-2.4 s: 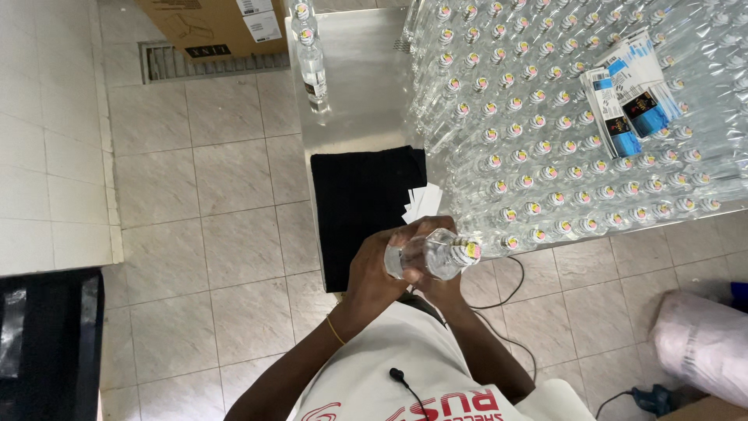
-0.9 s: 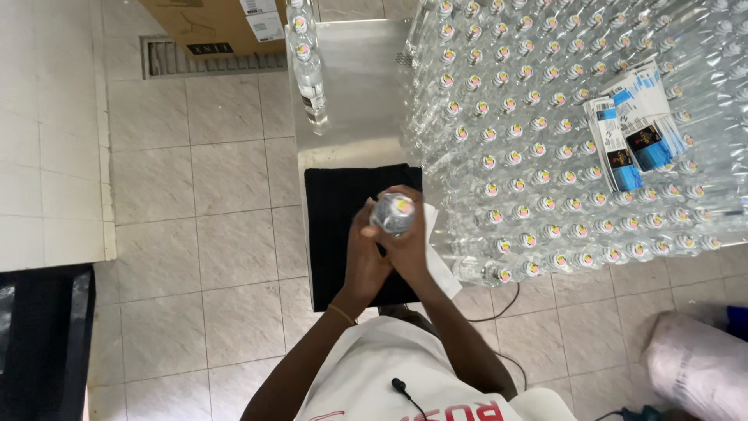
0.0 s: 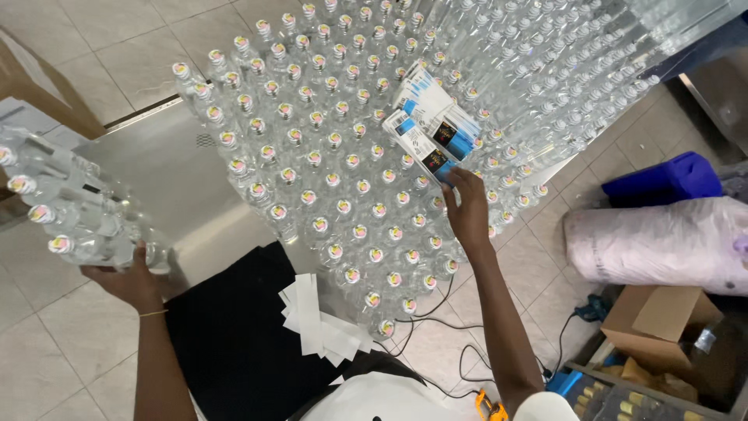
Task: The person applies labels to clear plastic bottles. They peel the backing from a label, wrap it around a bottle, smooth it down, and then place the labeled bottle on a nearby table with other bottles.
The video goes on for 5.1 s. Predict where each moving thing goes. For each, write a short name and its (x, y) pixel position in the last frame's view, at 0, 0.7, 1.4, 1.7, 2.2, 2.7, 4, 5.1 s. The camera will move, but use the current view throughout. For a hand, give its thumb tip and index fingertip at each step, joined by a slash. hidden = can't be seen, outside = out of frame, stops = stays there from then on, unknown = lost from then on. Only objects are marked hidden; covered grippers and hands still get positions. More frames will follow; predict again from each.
clear plastic bottle: (292, 232) (279, 219) (269, 336) (265, 349) (243, 384) stops
blue, black and white label: (421, 145) (415, 128) (302, 297) (287, 337) (257, 408) outside outside outside
left hand: (144, 238)/(83, 247) (294, 208)/(255, 197) (269, 314)/(242, 308) (244, 324)/(227, 312) (213, 409)/(213, 386) outside outside outside
right hand: (444, 186)/(444, 175) (431, 153)/(435, 145) (339, 316)/(333, 292) (330, 349)/(321, 327) (269, 406)/(270, 387) outside outside outside

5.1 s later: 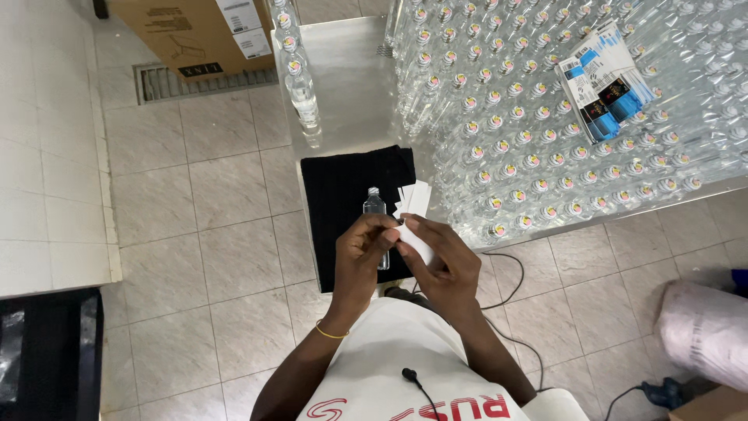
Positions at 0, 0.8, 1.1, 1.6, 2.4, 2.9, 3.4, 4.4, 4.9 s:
blue, black and white label: (413, 242) (418, 217) (418, 222) (433, 225) (435, 212) (402, 200) (401, 211) (422, 208) (465, 208)
left hand: (392, 227)/(396, 226) (387, 224)/(374, 208) (406, 228)/(397, 210) (417, 222)/(413, 209) (422, 203)/(426, 197) (375, 188)/(377, 182) (374, 207)/(365, 201) (411, 211)/(415, 198) (370, 189)/(370, 185)
right hand: (399, 246)/(409, 224) (453, 209)/(477, 194) (404, 237)/(417, 206) (422, 229)/(430, 212) (428, 204)/(428, 194) (446, 222)/(443, 216) (429, 206)/(422, 203) (424, 213)/(418, 217) (504, 222)/(500, 220)

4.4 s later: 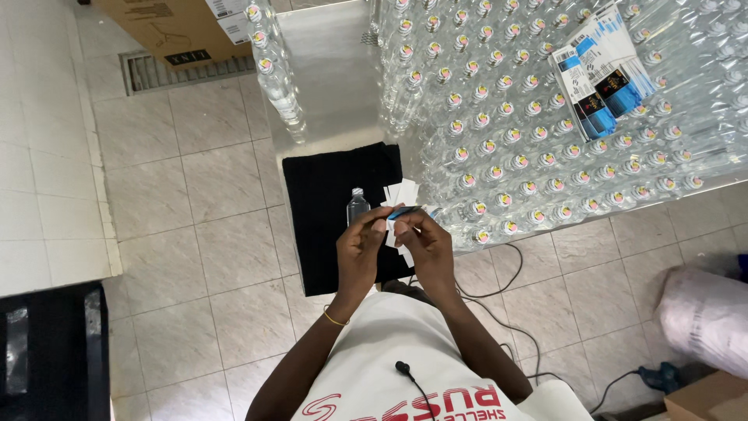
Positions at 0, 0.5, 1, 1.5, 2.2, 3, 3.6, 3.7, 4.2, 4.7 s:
blue, black and white label: (397, 220) (448, 214) (468, 209) (346, 228) (362, 259) stops
white backing paper strip: hidden (379, 199) (410, 194) stops
left hand: (386, 224)/(391, 209) (355, 189)/(355, 185) (387, 192)/(390, 196) (345, 229)/(349, 223) (366, 252)/(364, 239) (350, 252)/(346, 255) (350, 258)/(348, 263) (350, 259)/(346, 261) (350, 260)/(346, 261) (355, 258)/(352, 259)
right hand: (400, 225)/(393, 229) (487, 231)/(482, 229) (476, 223)/(474, 214) (372, 278)/(364, 273) (376, 239)/(376, 239) (379, 256)/(383, 268) (377, 254)/(380, 265) (377, 254)/(380, 266) (377, 256)/(382, 269) (363, 256)/(382, 256)

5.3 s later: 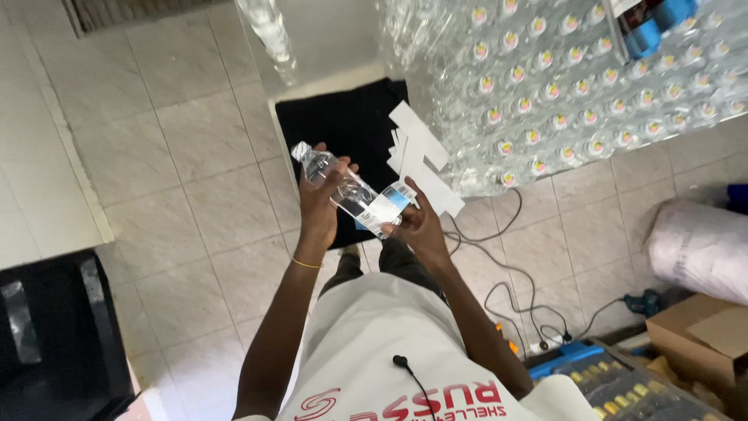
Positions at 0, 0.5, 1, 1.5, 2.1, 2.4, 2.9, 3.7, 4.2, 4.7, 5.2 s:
clear plastic bottle: (347, 191) (351, 187) (390, 150) (351, 147) (274, 71) (270, 69) (275, 53) stops
clear plastic bottle: hidden (418, 30) (418, 30) (418, 30) (418, 30) (418, 30) (416, 30) (362, 181) stops
blue, black and white label: (376, 210) (373, 198) (377, 171) (355, 166) (282, 85) (280, 81) (282, 69) stops
blue, black and white label: hidden hidden hidden hidden outside outside outside (528, 79) (409, 171) (380, 198) (373, 216)
left hand: (344, 169)/(321, 147) (360, 167)/(330, 149) (380, 225)/(359, 188) (370, 172)/(342, 136) (303, 77)/(261, 64) (300, 79)/(248, 62) (424, 43)/(389, 1) (373, 166)/(352, 158) (368, 144)/(369, 130) (359, 189)/(353, 180) (358, 194)/(357, 186)
right hand: (381, 234)/(409, 181) (364, 221)/(385, 178) (356, 190)/(370, 147) (345, 178)/(351, 114) (516, 121)/(533, 86) (632, 17)/outside (605, 28)/(611, 23) (524, 96)/(532, 88) (419, 173)/(424, 162) (363, 198)/(370, 167) (358, 213)/(365, 186)

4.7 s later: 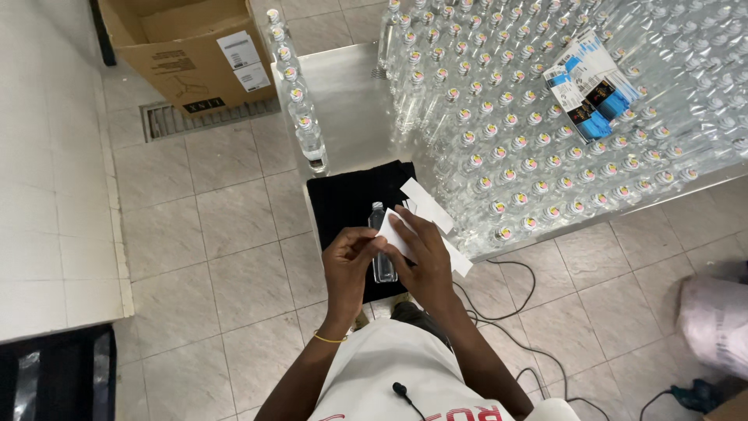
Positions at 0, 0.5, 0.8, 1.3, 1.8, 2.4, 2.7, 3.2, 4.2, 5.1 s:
blue, black and white label: (400, 236) (395, 248) (400, 244) (408, 244) (420, 243) (427, 233) (429, 236) (428, 229) (407, 220) (419, 238)
left hand: (381, 237)/(376, 230) (381, 240)/(379, 235) (377, 237)/(385, 224) (395, 235)/(399, 232) (405, 232)/(406, 227) (410, 234)/(411, 230) (409, 235)/(411, 232) (408, 229)/(409, 226) (404, 229)/(393, 201) (408, 239)/(398, 231)
right hand: (384, 244)/(391, 216) (381, 253)/(387, 230) (391, 250)/(398, 223) (399, 247)/(403, 227) (416, 242)/(418, 226) (416, 241)/(420, 217) (412, 241)/(418, 228) (413, 234)/(415, 222) (397, 245)/(398, 216) (416, 244)/(414, 230)

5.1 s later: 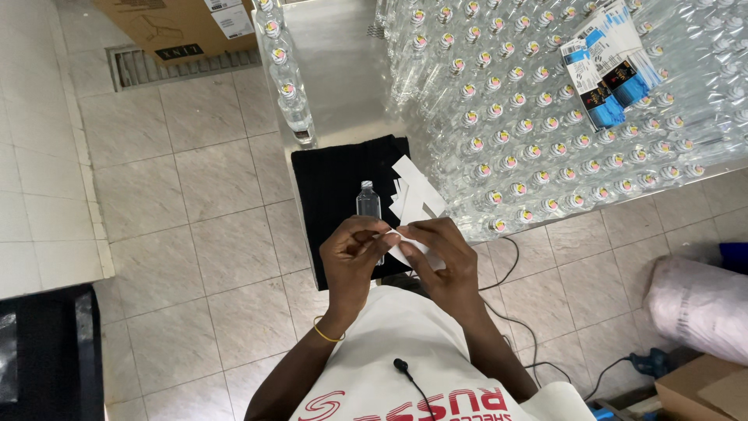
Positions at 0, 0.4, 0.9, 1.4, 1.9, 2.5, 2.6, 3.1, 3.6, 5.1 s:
blue, black and white label: (406, 244) (412, 250) (402, 230) (403, 227) (419, 228) (421, 208) (434, 198) (488, 215) (395, 244) (370, 272)
white backing paper strip: hidden hidden hidden hidden hidden (404, 195) (383, 186) (400, 176) (387, 185) (387, 185)
left hand: (395, 236)/(385, 227) (406, 237)/(395, 224) (374, 217)/(364, 208) (402, 219)/(374, 189) (415, 243)/(415, 212) (395, 181)/(406, 181) (376, 174)/(383, 174) (410, 172)/(373, 157) (346, 203)/(354, 212) (376, 264)/(371, 234)
right hand: (403, 244)/(402, 230) (414, 233)/(413, 229) (430, 239)/(429, 242) (421, 227)/(419, 222) (414, 230)/(416, 225) (437, 218)/(434, 208) (463, 225)/(462, 218) (511, 225)/(510, 219) (411, 259)/(398, 256) (376, 259)/(383, 256)

